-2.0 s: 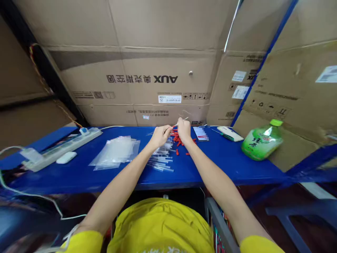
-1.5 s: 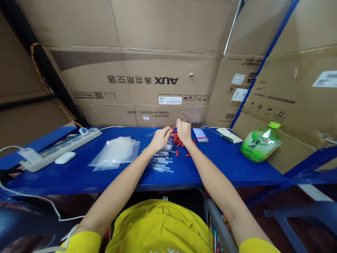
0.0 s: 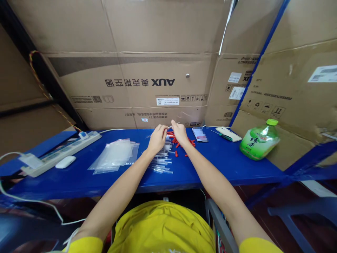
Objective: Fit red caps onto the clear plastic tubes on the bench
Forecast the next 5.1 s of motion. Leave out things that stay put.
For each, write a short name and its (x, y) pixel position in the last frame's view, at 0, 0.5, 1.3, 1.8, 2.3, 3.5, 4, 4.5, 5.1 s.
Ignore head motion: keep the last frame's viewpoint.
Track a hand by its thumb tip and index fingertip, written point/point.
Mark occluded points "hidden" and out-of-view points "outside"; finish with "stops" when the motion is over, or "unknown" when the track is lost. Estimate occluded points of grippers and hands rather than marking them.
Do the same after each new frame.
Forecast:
clear plastic tube: (170, 127) (168, 130) (166, 129) (173, 128) (173, 130) (147, 132) hidden hidden hidden
small red cap: hidden (166, 130) (169, 131) (171, 132) (171, 130) (151, 130) (158, 131) hidden hidden
left hand: (167, 130)/(169, 131) (165, 132)/(169, 135) (162, 131)/(164, 134) (172, 130)/(171, 138) (174, 132)/(173, 139) (150, 128)/(147, 128) (159, 131)/(157, 132) (163, 136)/(165, 135) (162, 138)/(164, 136)
right hand: (172, 119)/(174, 131) (170, 123)/(172, 132) (168, 121)/(169, 133) (175, 119)/(178, 128) (173, 122)/(179, 128) (161, 143)/(158, 143) (164, 137)/(161, 134) (178, 128)/(176, 123) (179, 131)/(181, 134)

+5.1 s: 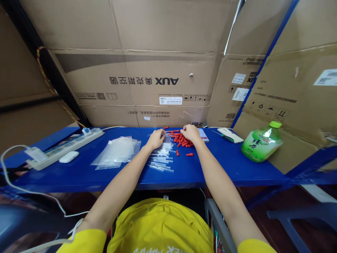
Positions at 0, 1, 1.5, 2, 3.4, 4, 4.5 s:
small red cap: hidden (156, 117) (164, 127) hidden (171, 128) stops
clear plastic tube: hidden (168, 132) (171, 127) hidden hidden (175, 126) (174, 127)
left hand: (164, 136)/(166, 135) (159, 120)/(159, 117) (171, 128)/(170, 128) (169, 133)/(173, 135) (174, 129)/(171, 138) (172, 128)/(169, 136) (171, 128)/(172, 134)
right hand: (181, 130)/(183, 133) (170, 130)/(170, 127) (171, 121)/(171, 132) (170, 125)/(170, 132) (175, 119)/(179, 128) (181, 120)/(176, 130) (177, 120)/(175, 130)

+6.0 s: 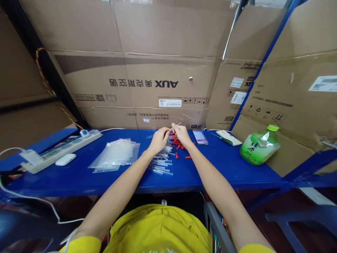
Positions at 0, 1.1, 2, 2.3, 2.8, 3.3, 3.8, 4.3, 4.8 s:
small red cap: (170, 131) (169, 133) (169, 132) (169, 132) (168, 132) (168, 132) (167, 133) (153, 129) (159, 132)
clear plastic tube: (176, 125) (175, 128) (171, 129) (170, 130) (174, 132) (169, 132) (165, 131) (147, 130) hidden
left hand: (170, 132)/(172, 133) (170, 134)/(169, 136) (167, 134)/(168, 136) (166, 133)/(168, 136) (175, 134)/(170, 140) (173, 131)/(170, 138) (167, 129)/(170, 129) (151, 129)/(149, 126) (163, 131)/(159, 132)
right hand: (173, 122)/(175, 133) (173, 125)/(175, 134) (168, 127)/(167, 136) (170, 125)/(168, 136) (175, 125)/(177, 132) (173, 125)/(178, 131) unknown

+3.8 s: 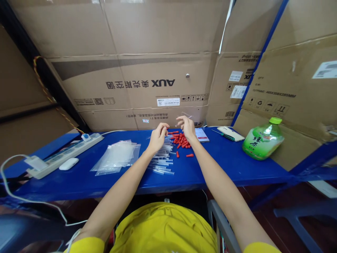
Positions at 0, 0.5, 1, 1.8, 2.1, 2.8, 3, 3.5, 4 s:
small red cap: (166, 132) (152, 130) (159, 131) hidden hidden hidden hidden hidden hidden
clear plastic tube: (164, 131) (147, 130) hidden hidden hidden hidden hidden hidden hidden
small red cap: hidden hidden hidden (179, 133) (178, 132) (165, 131) (164, 135) (167, 130) hidden
left hand: (166, 128)/(169, 128) (151, 130)/(149, 127) (162, 131)/(159, 132) (167, 139)/(169, 140) (168, 139)/(169, 141) (165, 128)/(161, 127) (163, 126)/(162, 124) (167, 134)/(168, 138) (167, 134)/(170, 137)

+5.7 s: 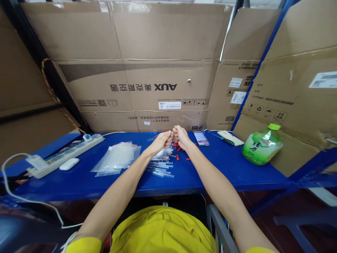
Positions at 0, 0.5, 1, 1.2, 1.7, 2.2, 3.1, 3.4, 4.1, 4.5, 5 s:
left hand: (173, 131)/(170, 139) (174, 133)/(170, 141) (172, 133)/(171, 141) (174, 134)/(171, 141) (172, 133)/(169, 140) (171, 133)/(173, 137) (170, 137)/(171, 139) (170, 138)/(170, 139) (171, 135)/(168, 138) (171, 138)/(169, 141) (167, 135)/(168, 138)
right hand: (174, 127)/(178, 132) (175, 124)/(179, 131) (174, 126)/(179, 132) (179, 122)/(181, 130) (180, 123)/(177, 132) (174, 125)/(175, 134) (172, 127)/(172, 138) (170, 128)/(170, 139) (170, 125)/(173, 136) (172, 126)/(178, 135) (169, 126)/(171, 137)

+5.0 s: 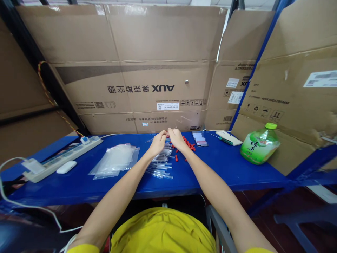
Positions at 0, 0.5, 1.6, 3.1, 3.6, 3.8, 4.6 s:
small red cap: (169, 136) (167, 135) (171, 132) hidden hidden hidden (154, 132)
clear plastic tube: (173, 129) (174, 131) (175, 131) hidden hidden hidden (149, 132)
left hand: (166, 136)/(166, 139) (170, 136)/(169, 139) (170, 134)/(170, 140) (168, 136)/(167, 139) (173, 135)/(171, 141) (172, 134)/(170, 141) (151, 133)/(154, 129)
right hand: (167, 127)/(170, 138) (171, 130)/(175, 135) (180, 124)/(178, 132) (167, 128)/(169, 138) (173, 128)/(178, 134) (172, 128)/(177, 134) (169, 132)/(168, 134)

